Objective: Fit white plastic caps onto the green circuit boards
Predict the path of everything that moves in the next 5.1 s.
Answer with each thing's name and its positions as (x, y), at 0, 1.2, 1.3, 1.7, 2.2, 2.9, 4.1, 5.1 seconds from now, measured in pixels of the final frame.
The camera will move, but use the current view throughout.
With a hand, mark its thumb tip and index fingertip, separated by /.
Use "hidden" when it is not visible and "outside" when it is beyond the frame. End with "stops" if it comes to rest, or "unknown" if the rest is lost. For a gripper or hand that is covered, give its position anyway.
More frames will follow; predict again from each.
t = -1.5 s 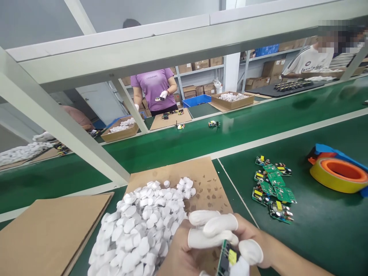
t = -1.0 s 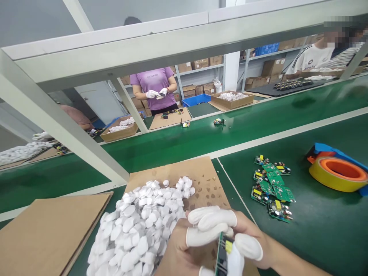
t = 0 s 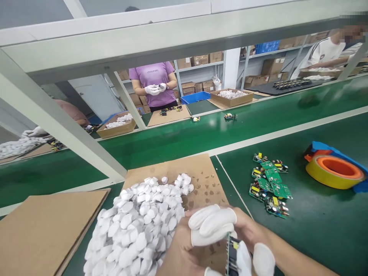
green circuit board: (232, 255) (218, 237) (215, 240) (217, 239) (215, 235) (220, 229) (211, 221) (200, 151)
white plastic cap: (244, 259) (228, 243) (223, 249) (220, 233) (220, 233) (226, 228) (213, 214) (200, 148)
left hand: (220, 252)/(217, 218) (229, 264)/(231, 226) (223, 261)/(229, 227) (224, 252)/(232, 242) (222, 236)/(227, 221) (232, 245)/(229, 222) (205, 208)/(212, 213) (208, 204)/(213, 205)
right hand: outside/(207, 246) (256, 254)/(199, 220) (246, 233)/(200, 216) (235, 239)/(202, 229) (230, 248)/(209, 237) (223, 253)/(209, 237) (210, 239)/(195, 193) (196, 153)/(197, 146)

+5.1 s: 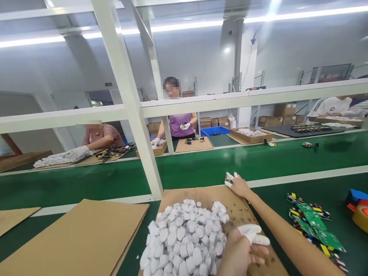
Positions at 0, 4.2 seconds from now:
green circuit board: (230, 180) (310, 162)
white plastic cap: (229, 177) (310, 160)
left hand: (254, 228)/(259, 230) (262, 244)/(274, 250)
right hand: (226, 181)/(226, 174) (207, 215)/(206, 214)

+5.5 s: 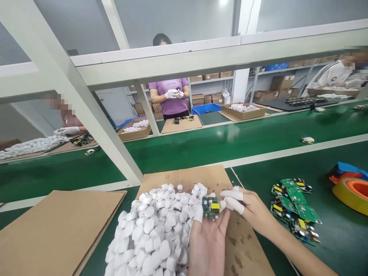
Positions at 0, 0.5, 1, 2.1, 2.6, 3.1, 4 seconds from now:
green circuit board: (211, 208) (215, 208) (224, 208) (241, 222) (254, 237) (259, 258) (251, 240)
white plastic cap: (223, 205) (227, 202) hidden hidden (269, 248) (274, 264) (259, 242)
left hand: (205, 205)/(199, 190) (205, 207)/(210, 191) (218, 206)/(221, 195) (233, 217)/(233, 201) (258, 258)/(246, 217) (245, 238)/(244, 230) (262, 257)/(262, 235)
right hand: (227, 199)/(221, 203) (231, 202)/(225, 191) (234, 194)/(228, 186) (254, 225)/(244, 218) (285, 269)/(233, 208) outside/(236, 233) (258, 263)/(241, 248)

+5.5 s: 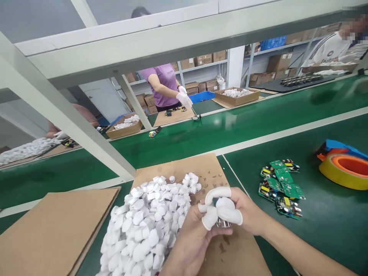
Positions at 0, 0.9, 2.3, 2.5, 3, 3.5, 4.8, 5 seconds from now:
green circuit board: (223, 215) (226, 224) (240, 253) (240, 251) (230, 224) (228, 214) (216, 215) (219, 219)
white plastic cap: (225, 205) (232, 224) (251, 257) (251, 254) (237, 223) (235, 213) (218, 209) (221, 215)
left hand: (222, 204)/(227, 212) (231, 230)/(232, 208) outside/(237, 234) outside/(234, 220) (240, 241)/(236, 215) (239, 231)/(233, 206) (210, 206)/(220, 202) (214, 209)/(226, 207)
right hand: (216, 216)/(203, 208) (242, 238)/(205, 192) outside/(227, 268) outside/(216, 255) (241, 253)/(218, 240) (228, 232)/(210, 221) (233, 209)/(208, 194) (236, 219)/(207, 202)

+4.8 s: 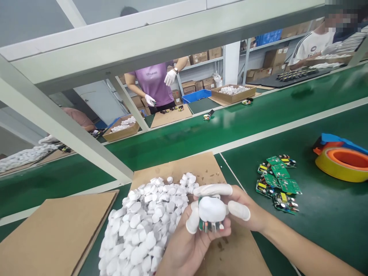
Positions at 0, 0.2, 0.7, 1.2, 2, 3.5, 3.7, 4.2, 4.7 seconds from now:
green circuit board: (211, 216) (213, 220) (214, 222) (216, 223) (217, 221) (207, 220) hidden (171, 162) (194, 157)
white plastic cap: (212, 209) (215, 216) (216, 217) (218, 220) (220, 217) (206, 210) hidden (173, 157) (195, 153)
left hand: (205, 206)/(215, 202) (208, 210)/(220, 207) (209, 206)/(220, 207) (212, 212)/(221, 214) (218, 214)/(229, 212) (208, 198)/(214, 197) (200, 195)/(208, 196) (203, 196)/(209, 191) (217, 205)/(218, 200)
right hand: (227, 209)/(202, 195) (230, 219)/(202, 203) (226, 224)/(208, 207) (224, 228)/(200, 210) (219, 222)/(205, 212) (210, 203)/(197, 194) (207, 211)/(198, 184) (203, 148)/(205, 138) (222, 159)/(220, 149)

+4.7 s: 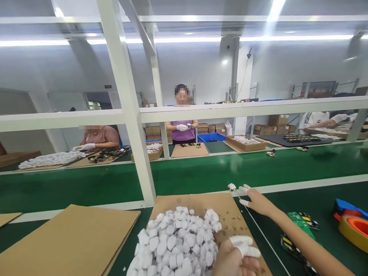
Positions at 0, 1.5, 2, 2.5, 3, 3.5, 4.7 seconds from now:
green circuit board: hidden (258, 255) hidden hidden hidden (244, 246) (246, 250)
white plastic cap: hidden hidden hidden (220, 212) (232, 219) (239, 215) (242, 218)
left hand: (247, 244)/(247, 241) (255, 243)/(257, 244) unknown
right hand: (244, 201)/(241, 191) (242, 211)/(233, 204) (219, 222)/(210, 225) (218, 213)/(215, 215) (234, 218)/(227, 213) (243, 215)/(237, 208) (244, 222)/(240, 212)

